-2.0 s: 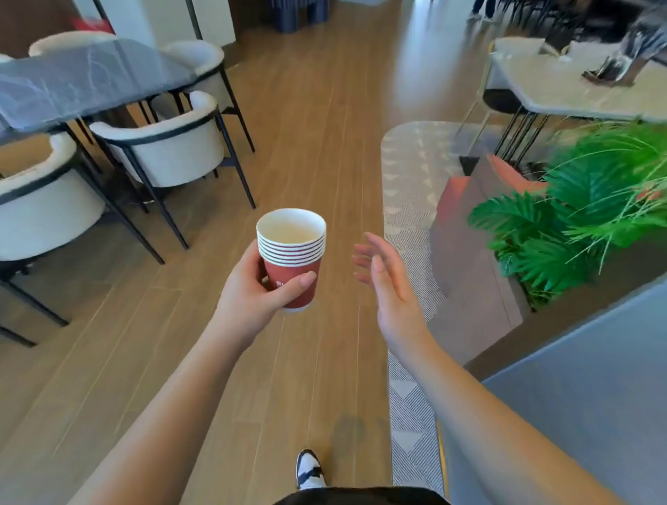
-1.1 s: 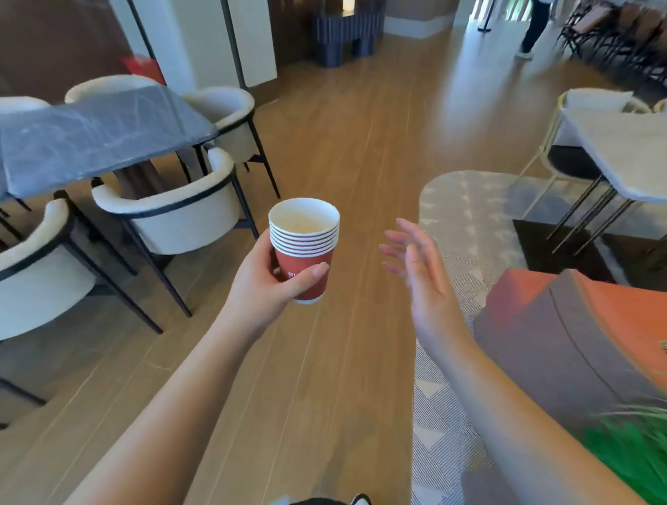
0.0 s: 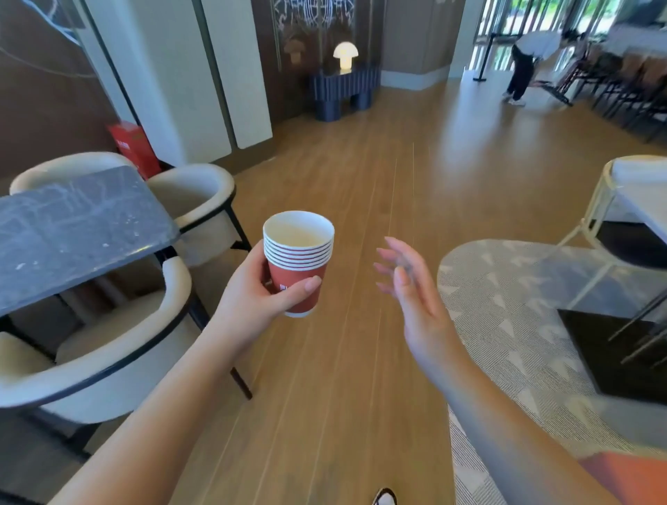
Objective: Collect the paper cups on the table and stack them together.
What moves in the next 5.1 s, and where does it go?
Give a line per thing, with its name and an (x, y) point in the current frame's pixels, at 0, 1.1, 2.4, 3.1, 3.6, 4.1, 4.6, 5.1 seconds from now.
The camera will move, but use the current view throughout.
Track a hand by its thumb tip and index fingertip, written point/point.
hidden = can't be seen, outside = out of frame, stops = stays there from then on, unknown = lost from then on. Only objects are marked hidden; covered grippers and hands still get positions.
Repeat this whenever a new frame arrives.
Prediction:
stack of red paper cups: (298, 260) (327, 102) (322, 63) (327, 50) (324, 47) (321, 50) (334, 52) (329, 52)
left hand: (320, 277)/(298, 233) (338, 102)/(322, 95) (329, 64)/(318, 60) (333, 50)/(325, 48) (329, 48)/(322, 45) (325, 51)/(320, 48) (338, 53)/(334, 50) (332, 54)/(327, 50)
right hand: (398, 266)/(386, 239) (371, 98)/(367, 90) (345, 60)/(342, 58) (342, 45)/(342, 44) (339, 44)/(338, 43) (333, 47)/(333, 45) (346, 47)/(346, 47) (338, 46)/(337, 47)

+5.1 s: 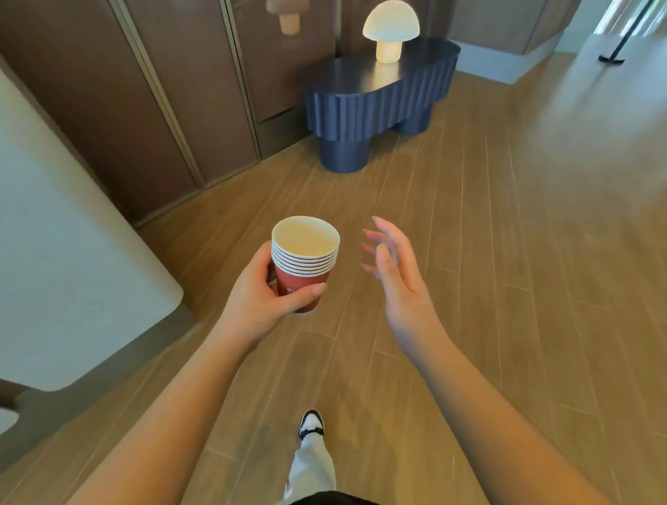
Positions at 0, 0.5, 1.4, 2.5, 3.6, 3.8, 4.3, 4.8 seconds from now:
stack of red paper cups: (304, 262) (317, 128) (368, 18) outside (343, 22) (342, 36) (339, 66) (339, 76)
left hand: (325, 286)/(299, 237) (327, 133)/(314, 115) (377, 18)/(366, 9) outside (348, 28)/(339, 23) (347, 41)/(338, 38) (344, 72)/(334, 69) (343, 80)/(335, 77)
right hand: (379, 246)/(373, 220) (351, 99)/(351, 92) outside outside (348, 13)/(347, 11) (347, 28)/(346, 28) (344, 56)/(343, 61) (344, 70)/(344, 73)

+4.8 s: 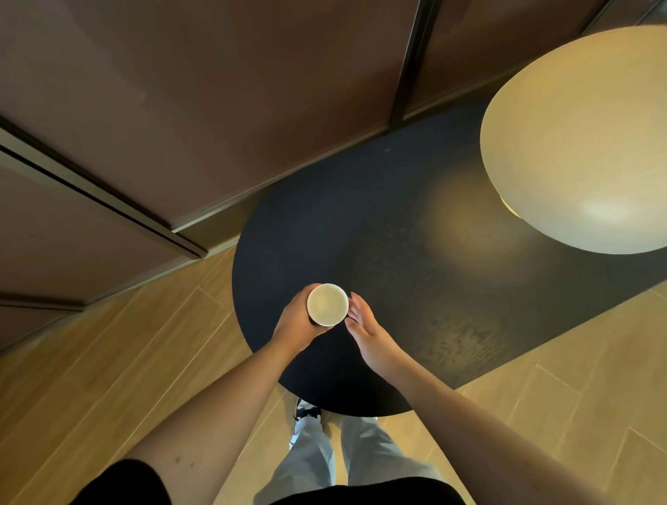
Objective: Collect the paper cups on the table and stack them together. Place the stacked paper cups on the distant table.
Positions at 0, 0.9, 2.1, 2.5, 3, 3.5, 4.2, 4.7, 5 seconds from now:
left hand: (336, 323)/(323, 285) (255, 364)/(244, 334) unknown
right hand: (342, 315)/(350, 293) (371, 331)/(364, 297) outside unknown

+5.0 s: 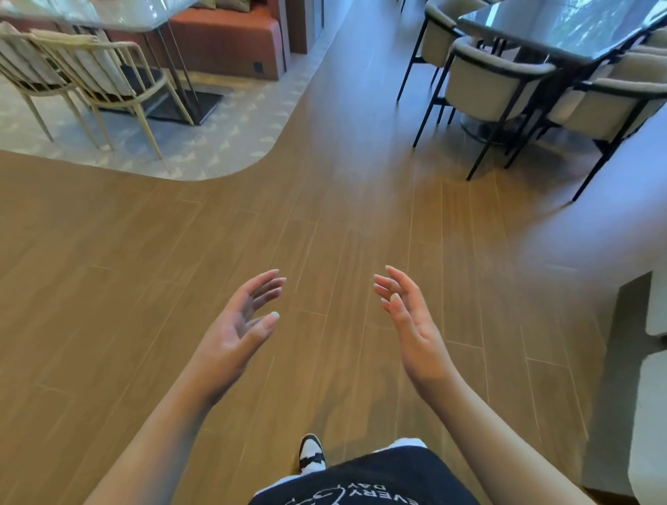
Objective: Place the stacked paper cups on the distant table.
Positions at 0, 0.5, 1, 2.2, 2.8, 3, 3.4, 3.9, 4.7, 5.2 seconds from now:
left hand: (276, 313)/(278, 272) (337, 162)/(338, 146) (361, 84)/(360, 75) outside outside outside outside outside outside outside
right hand: (391, 297)/(385, 271) (408, 166)/(402, 161) (410, 91)/(404, 92) outside outside outside outside outside outside outside

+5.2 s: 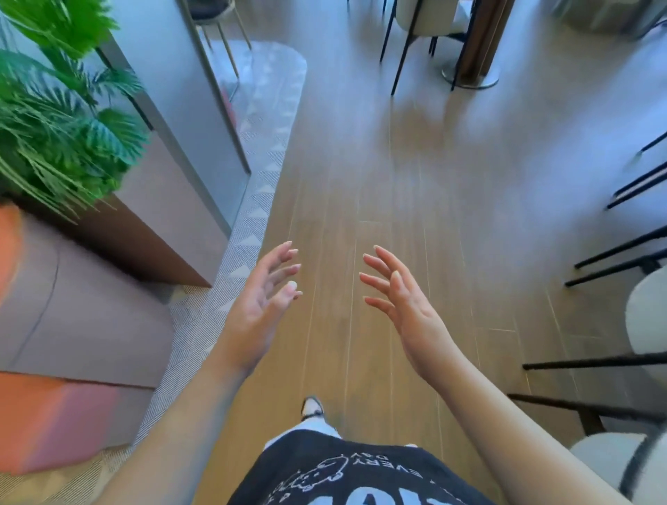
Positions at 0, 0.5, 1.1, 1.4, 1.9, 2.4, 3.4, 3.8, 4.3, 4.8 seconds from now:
left hand: (292, 281)/(295, 245) (274, 111)/(275, 97) (308, 26)/(305, 21) outside outside outside outside outside outside outside
right hand: (389, 271)/(373, 249) (338, 100)/(331, 97) (360, 15)/(353, 19) outside outside outside outside outside outside outside

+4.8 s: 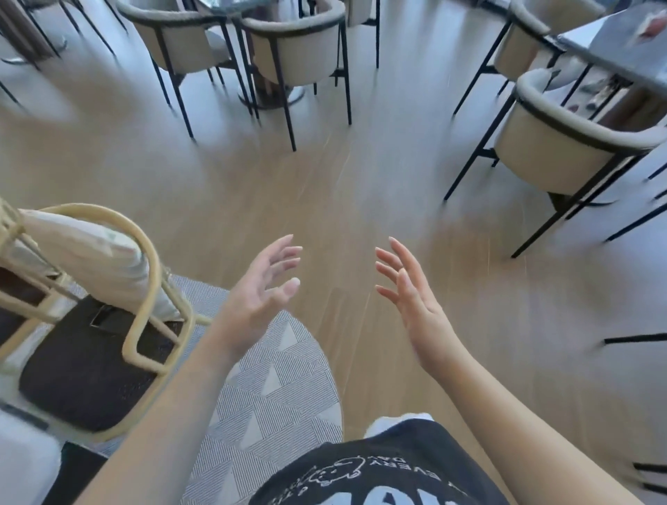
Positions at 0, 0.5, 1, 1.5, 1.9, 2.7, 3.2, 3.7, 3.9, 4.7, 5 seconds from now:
left hand: (298, 278)/(293, 240) (357, 133)/(348, 121) (348, 63)/(339, 58) outside outside outside outside outside outside outside outside
right hand: (397, 270)/(388, 240) (409, 126)/(398, 118) (393, 57)/(384, 56) outside outside outside outside outside outside outside outside

